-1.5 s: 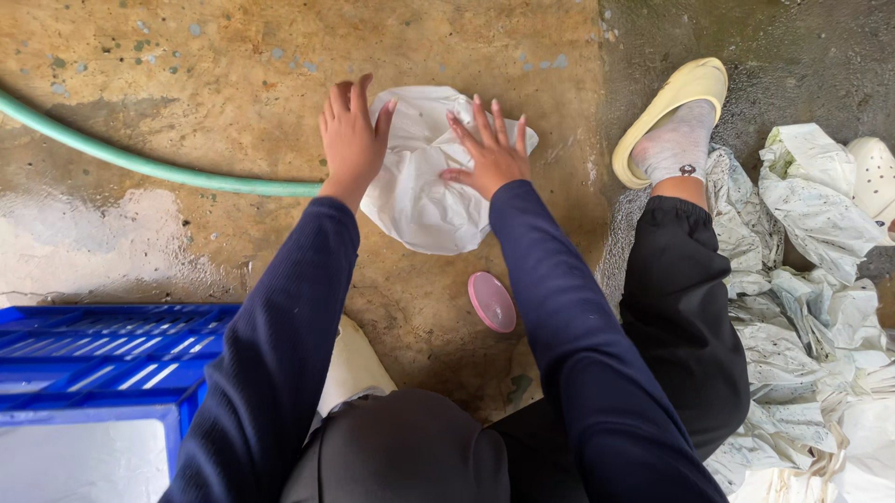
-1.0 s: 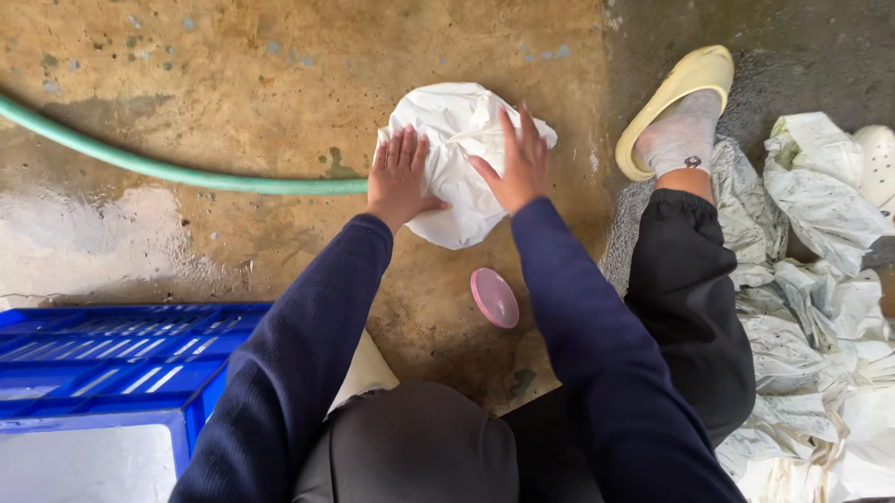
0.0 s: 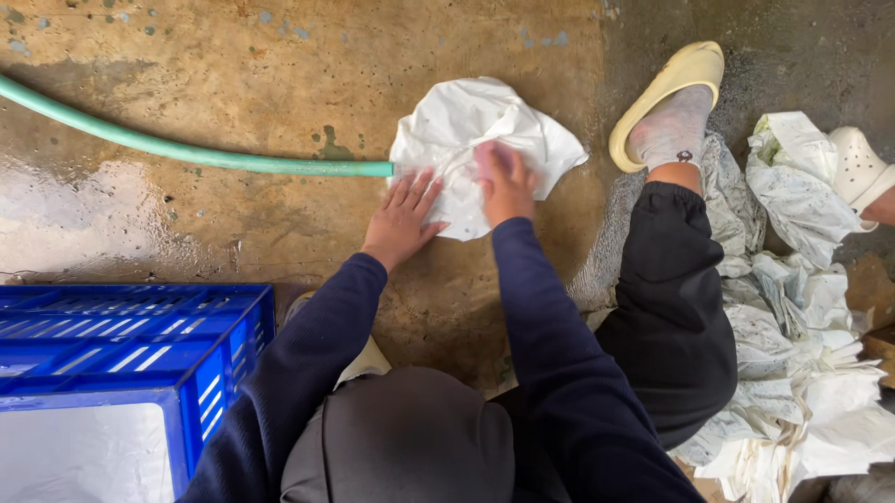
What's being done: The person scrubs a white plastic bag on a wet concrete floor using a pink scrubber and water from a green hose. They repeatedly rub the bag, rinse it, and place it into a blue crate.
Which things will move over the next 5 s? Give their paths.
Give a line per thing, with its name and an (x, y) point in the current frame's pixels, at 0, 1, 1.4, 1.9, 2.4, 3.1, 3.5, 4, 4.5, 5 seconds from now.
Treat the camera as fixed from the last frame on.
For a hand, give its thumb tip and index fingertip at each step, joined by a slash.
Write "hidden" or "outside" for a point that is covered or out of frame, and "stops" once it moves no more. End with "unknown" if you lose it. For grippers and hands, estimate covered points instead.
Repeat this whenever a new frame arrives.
white plastic bag: (475, 154) (471, 142) (470, 146) (466, 143) (467, 147) (463, 136) (461, 133) (450, 137) stops
pink oval scrubber: (492, 159) (496, 150) (490, 183) (458, 213) (486, 182) (498, 152) (469, 161) (465, 99) (407, 135) (455, 207)
left hand: (447, 232)/(441, 185) (437, 232)/(392, 165) (432, 231)/(393, 164) (424, 230)/(395, 165) (421, 231)/(399, 165) (424, 229)/(399, 165) (424, 227)/(402, 168) (416, 230)/(409, 182) (411, 232)/(412, 191) (414, 227)/(412, 194)
right hand: (481, 185)/(487, 149) (484, 183)/(477, 156) (491, 206)/(481, 185) (454, 236)/(452, 209) (484, 212)/(468, 191) (447, 163)/(430, 137) (465, 192)/(472, 151) (452, 135)/(448, 102) (423, 170)/(402, 139) (458, 236)/(446, 205)

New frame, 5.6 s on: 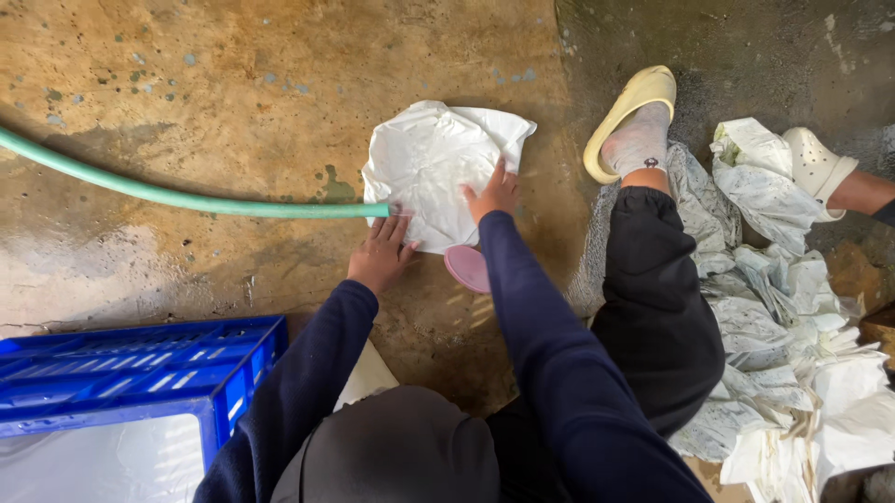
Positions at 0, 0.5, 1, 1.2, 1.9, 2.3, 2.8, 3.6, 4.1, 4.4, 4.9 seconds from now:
white plastic bag: (441, 170) (437, 172) (432, 177) (429, 174) (409, 125) (428, 143) (435, 131) (349, 122) (380, 161) (379, 146) (433, 140)
left hand: (417, 254)/(408, 227) (390, 229)/(377, 211) (373, 230)/(366, 216) (373, 234)/(366, 219) (314, 202)/(299, 185) (333, 193)/(313, 160) (386, 193)/(354, 115) (330, 124)/(286, 96) (284, 142)/(269, 150) (322, 147)/(308, 139) (440, 248)/(448, 234)
right hand: (463, 194)/(503, 169) (398, 223)/(422, 193) (446, 178)/(466, 181) (459, 153)/(470, 155) (382, 205)/(387, 203) (440, 216)/(445, 210) (466, 155)/(469, 146) (411, 164)/(427, 157) (476, 170)/(483, 151) (445, 191)/(449, 185) (411, 177)/(424, 157)

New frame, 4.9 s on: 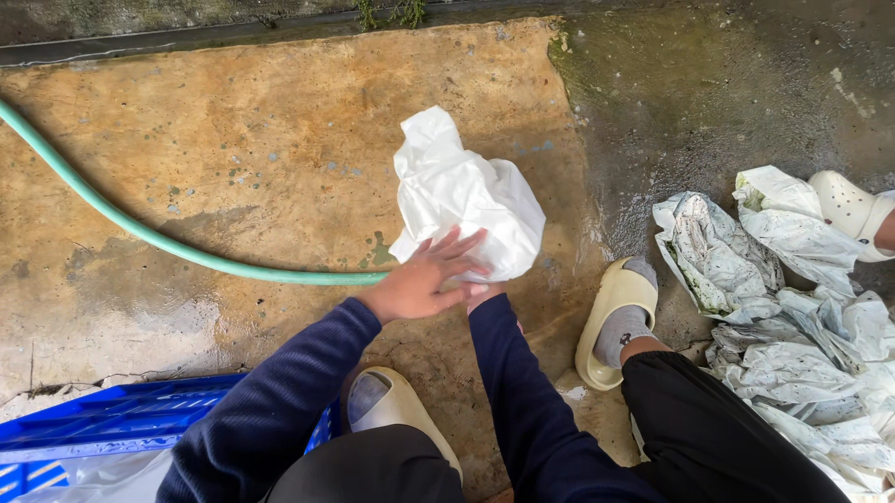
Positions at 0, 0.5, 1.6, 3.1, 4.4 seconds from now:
white plastic bag: (466, 203) (447, 212) (417, 194) (474, 199) (484, 205)
pink oval scrubber: (493, 319) (493, 319) (493, 319) (493, 319) (472, 251)
left hand: (473, 289)/(480, 278) (418, 212)/(413, 184) (326, 156)/(342, 164) (431, 258)/(428, 226) (441, 346)/(440, 305)
right hand: (449, 234)/(459, 218) (452, 235)/(458, 226) (518, 196)/(515, 199) (467, 261)/(468, 223) (478, 277)/(467, 254)

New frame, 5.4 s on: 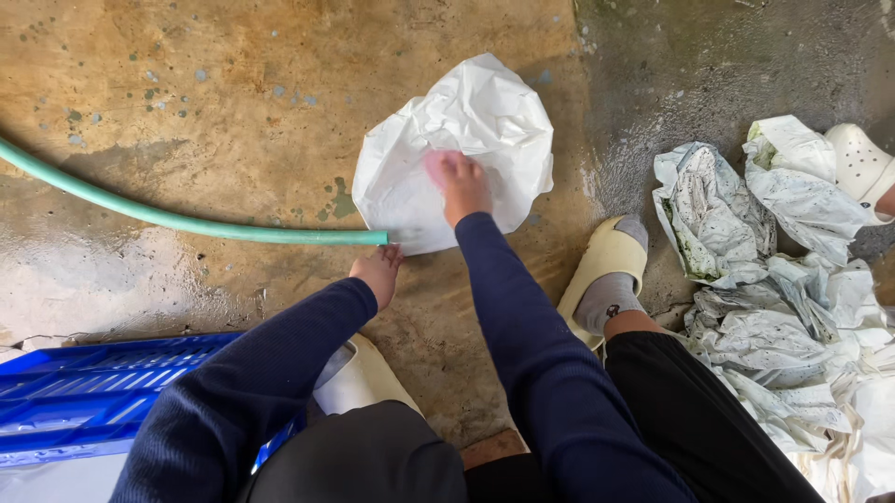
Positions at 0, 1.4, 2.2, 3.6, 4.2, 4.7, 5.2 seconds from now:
white plastic bag: (454, 156) (455, 152) (455, 154) (311, 101) (335, 100) (374, 59) (359, 67)
pink oval scrubber: (443, 168) (413, 218) (474, 295) stops
left hand: (387, 282)/(400, 261) (389, 285)/(401, 260) (391, 281)/(404, 256) (291, 133)/(303, 106) (237, 95)/(230, 72) (258, 89)/(288, 79) (334, 150)/(306, 97)
right hand: (444, 206)/(434, 168) (419, 252)/(411, 214) (499, 238)/(516, 207) (395, 217)/(422, 176) (395, 93)/(405, 46) (488, 19)/(491, 12) (520, 39)/outside

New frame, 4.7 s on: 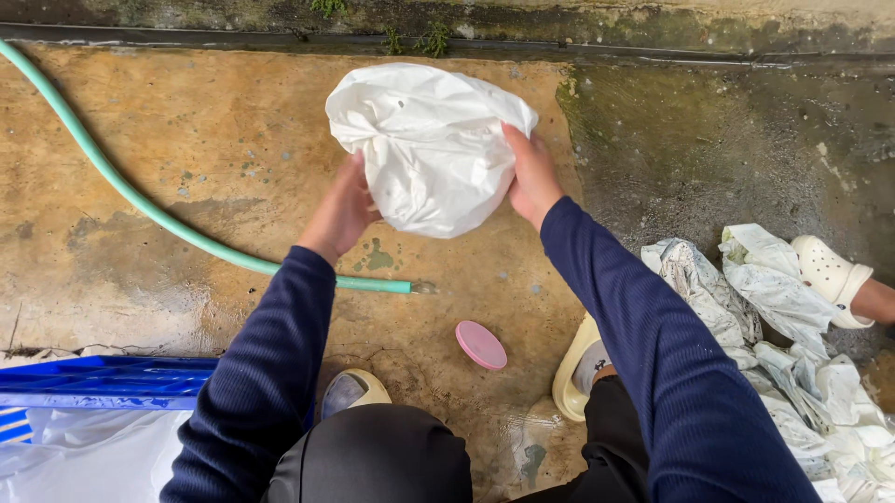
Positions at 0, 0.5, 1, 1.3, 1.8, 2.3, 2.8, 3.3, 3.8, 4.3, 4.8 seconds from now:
white plastic bag: (428, 144) (419, 145) (444, 199) (438, 177) (434, 170) (457, 144) (513, 173) (460, 146) (439, 202) (435, 230) (414, 197)
left hand: (365, 147)/(371, 152) (396, 193)/(382, 161) (426, 215)/(407, 153) (411, 220)/(385, 151) (390, 195)/(365, 154) (388, 212)/(392, 185) (429, 196)/(431, 197) (396, 190)/(397, 183) (383, 186)/(400, 182) (393, 211)/(411, 195) (353, 183)/(381, 169)
right hand: (502, 127)/(504, 125) (520, 136)/(520, 107) (431, 226)/(434, 154) (441, 222)/(442, 158) (498, 182)/(499, 155) (474, 227)/(472, 132) (505, 193)/(479, 163) (465, 255)/(450, 221) (474, 197)/(473, 144) (453, 208)/(453, 156) (442, 244)/(436, 209)

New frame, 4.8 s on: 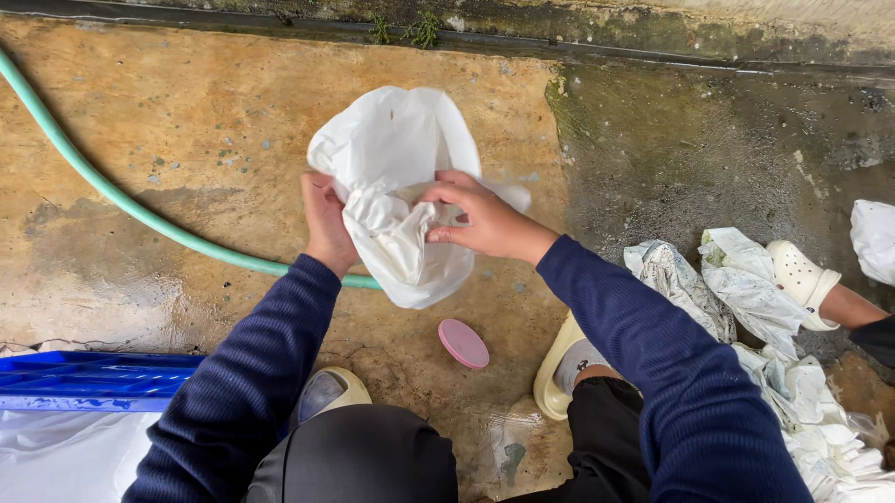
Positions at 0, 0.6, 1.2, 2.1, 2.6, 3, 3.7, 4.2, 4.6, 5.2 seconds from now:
white plastic bag: (400, 193) (432, 194) (429, 151) (430, 155) (407, 179) (407, 179) (456, 186) (440, 157) (454, 164) (467, 141)
left hand: (337, 177)/(367, 163) (303, 157)/(320, 169) (437, 203)/(392, 166) (354, 168)/(331, 169) (332, 166)/(331, 153) (298, 150)/(300, 144) (307, 147)/(306, 170) (349, 164)/(332, 180) (271, 136)/(293, 147) (352, 178)/(346, 165)
right hand: (427, 243)/(422, 206) (519, 171)/(538, 180) (447, 173)/(449, 184) (527, 154)/(528, 169) (460, 223)/(469, 163) (500, 158)/(500, 151) (562, 90)/(587, 133) (544, 92)/(561, 135) (605, 86)/(619, 131) (575, 113)/(603, 59)

